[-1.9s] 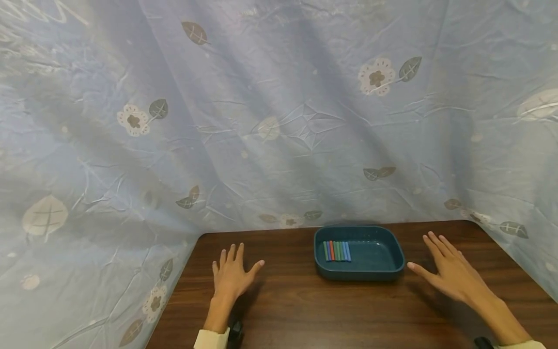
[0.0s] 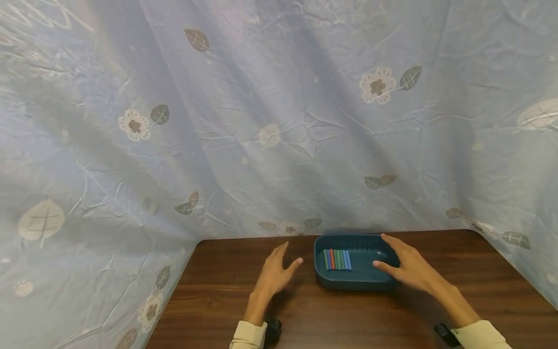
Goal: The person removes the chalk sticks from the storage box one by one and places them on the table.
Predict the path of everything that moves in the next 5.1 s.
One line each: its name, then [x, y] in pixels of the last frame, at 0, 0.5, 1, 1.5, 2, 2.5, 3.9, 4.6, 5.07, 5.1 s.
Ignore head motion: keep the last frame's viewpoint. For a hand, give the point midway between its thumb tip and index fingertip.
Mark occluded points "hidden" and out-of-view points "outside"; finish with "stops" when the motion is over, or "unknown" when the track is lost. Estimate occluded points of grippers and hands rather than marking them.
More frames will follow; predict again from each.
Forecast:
left hand: [293, 249] [302, 248] [307, 250] [310, 249] [314, 250] stops
right hand: [376, 248] [366, 247] [360, 247] [354, 249] [351, 251] [347, 255] [346, 260] [346, 249] [342, 254] [341, 254]

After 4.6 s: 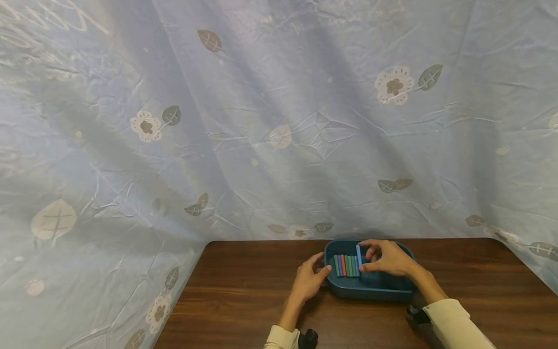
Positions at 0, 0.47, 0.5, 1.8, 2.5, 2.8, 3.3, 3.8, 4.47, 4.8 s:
blue chalk stick: [359, 257] [355, 261] [355, 263] [349, 302] [345, 317] [345, 320] [347, 324] stops
right hand: [358, 255] [354, 260] [353, 261] [346, 298] [343, 313] [342, 315] [344, 321] [344, 324] [344, 321] [345, 317]

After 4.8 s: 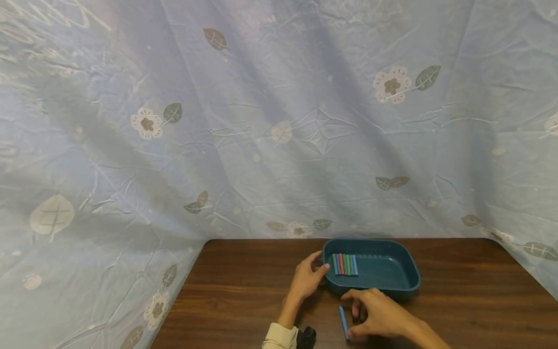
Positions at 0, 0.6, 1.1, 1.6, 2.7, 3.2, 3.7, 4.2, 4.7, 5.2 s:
right hand: [342, 314] [346, 300] [348, 286] [352, 272] [358, 256] [357, 258] [354, 259] [353, 261] stops

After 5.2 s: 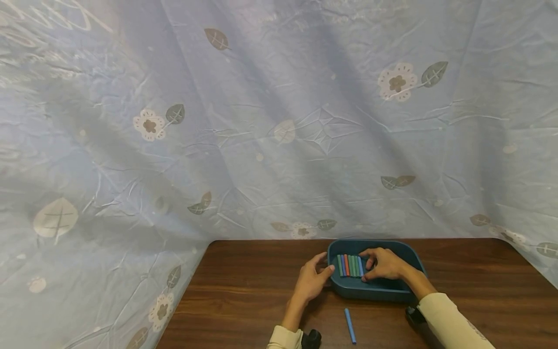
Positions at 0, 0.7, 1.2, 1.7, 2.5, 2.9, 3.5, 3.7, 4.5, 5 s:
blue chalk stick: [362, 268] [361, 265] [358, 262] [355, 265] [352, 274] [353, 278] [354, 288] [354, 292] [354, 307] [356, 317]
right hand: [359, 267] [359, 264] [356, 260] [353, 262] [349, 271] [350, 275] [351, 284] [351, 288] [352, 304] [354, 313]

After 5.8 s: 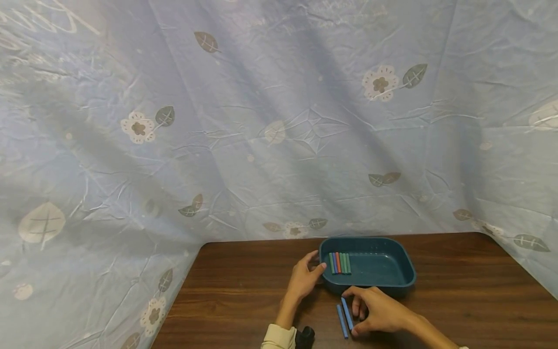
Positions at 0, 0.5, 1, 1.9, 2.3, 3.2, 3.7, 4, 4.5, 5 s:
right hand: [344, 311] [344, 314] [343, 319] [343, 318] [343, 315] [343, 297] [343, 285] [343, 275] [343, 263] [345, 258]

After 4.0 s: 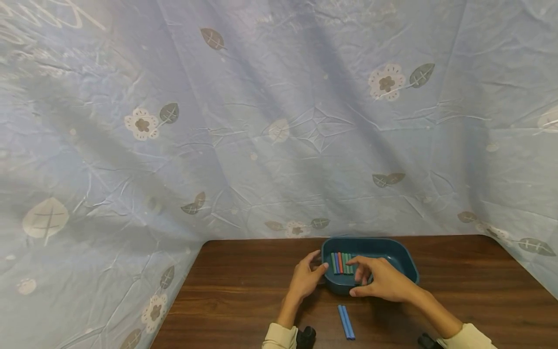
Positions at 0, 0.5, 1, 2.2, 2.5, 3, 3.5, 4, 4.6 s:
right hand: [346, 276] [346, 264] [348, 258] stops

